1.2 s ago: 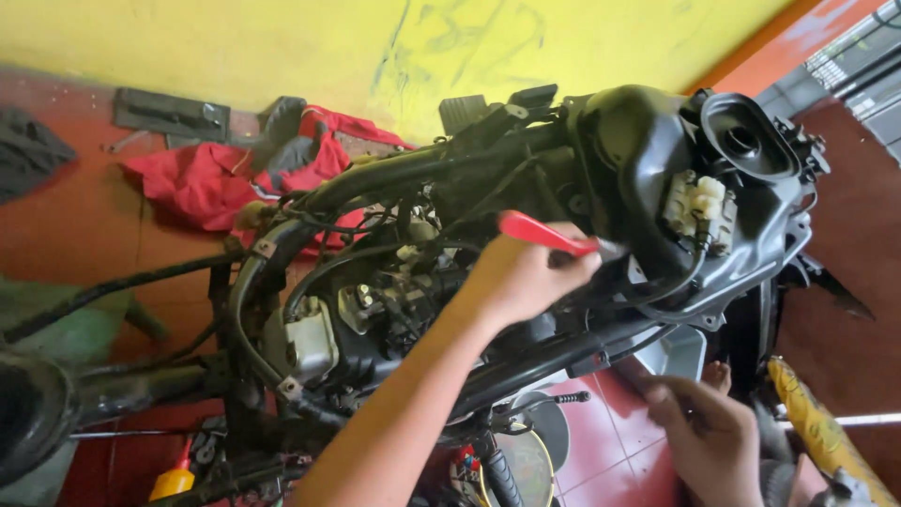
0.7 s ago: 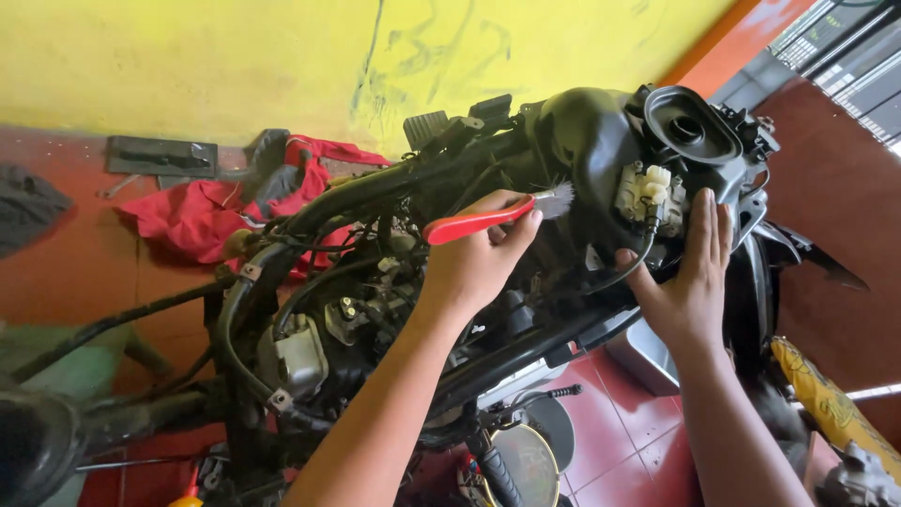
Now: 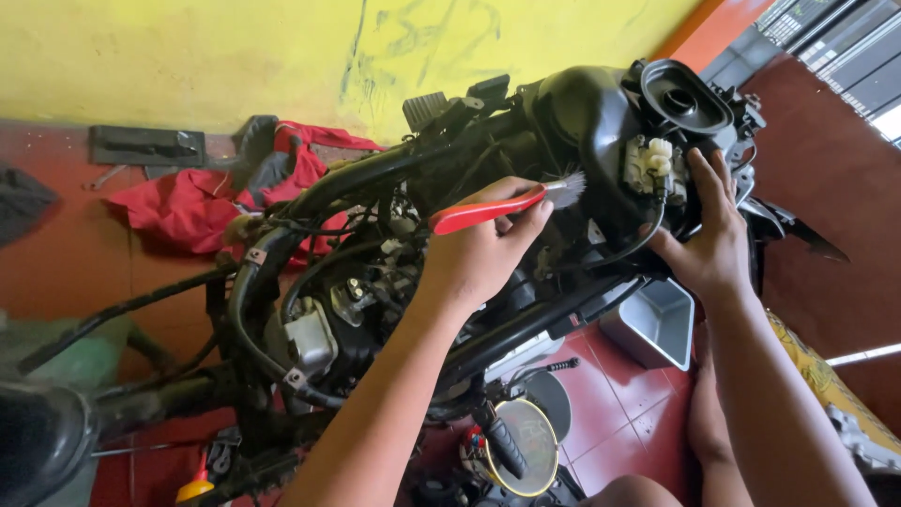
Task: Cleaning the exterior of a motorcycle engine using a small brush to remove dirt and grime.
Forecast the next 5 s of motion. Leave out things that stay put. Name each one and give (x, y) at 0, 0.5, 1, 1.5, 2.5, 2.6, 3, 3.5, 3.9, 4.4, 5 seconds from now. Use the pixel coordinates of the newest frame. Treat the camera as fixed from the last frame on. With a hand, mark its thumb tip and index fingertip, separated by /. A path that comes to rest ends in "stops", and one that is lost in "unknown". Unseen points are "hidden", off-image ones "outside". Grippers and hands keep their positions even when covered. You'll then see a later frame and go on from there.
small red-handled brush: (507, 206) (553, 222) (681, 97) (622, 112) (568, 140) (566, 134) (549, 144) (566, 159) (439, 217) (423, 225) (357, 251)
left hand: (544, 204)/(547, 199) (568, 217)/(561, 217) (562, 199)/(536, 189) (515, 162)/(505, 174) (502, 156)/(493, 172) (499, 154)/(493, 170) (501, 157)/(499, 169) (453, 152)/(449, 150) (435, 345)/(427, 321) (349, 384)/(341, 370) (295, 331)/(287, 318)
right hand: (644, 228)/(696, 152) (637, 247)/(669, 193) (647, 110)/(682, 98) (609, 120)/(626, 114) (559, 146)/(603, 173) (557, 149)/(590, 167) (544, 147)/(566, 160) (536, 179)/(572, 206) (432, 231)/(432, 225) (408, 241)/(408, 233) (339, 268)/(335, 256)

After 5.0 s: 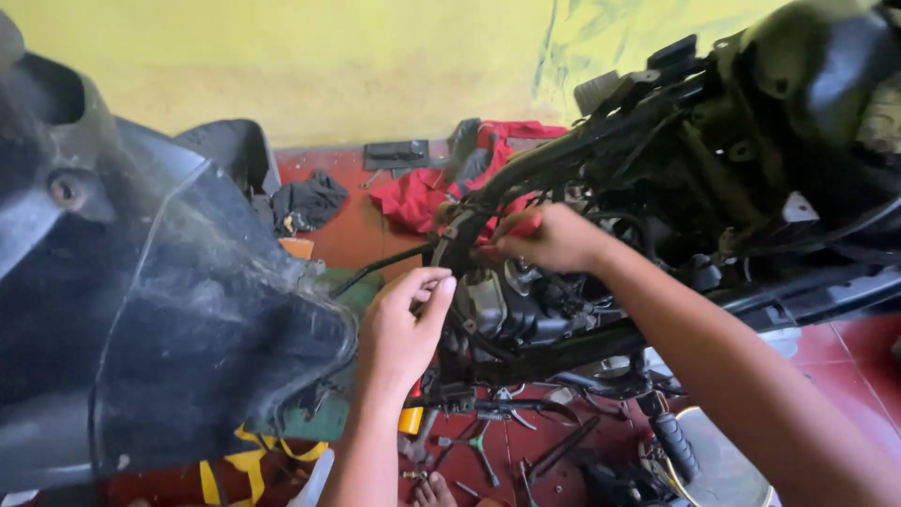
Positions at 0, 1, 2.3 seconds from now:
small red-handled brush: (515, 231) (499, 183) (480, 199)
left hand: (452, 285)/(450, 277) (445, 277)/(443, 273) (422, 292)/(429, 285)
right hand: (499, 244)/(498, 234) (476, 199)/(477, 190) (466, 201)/(469, 217)

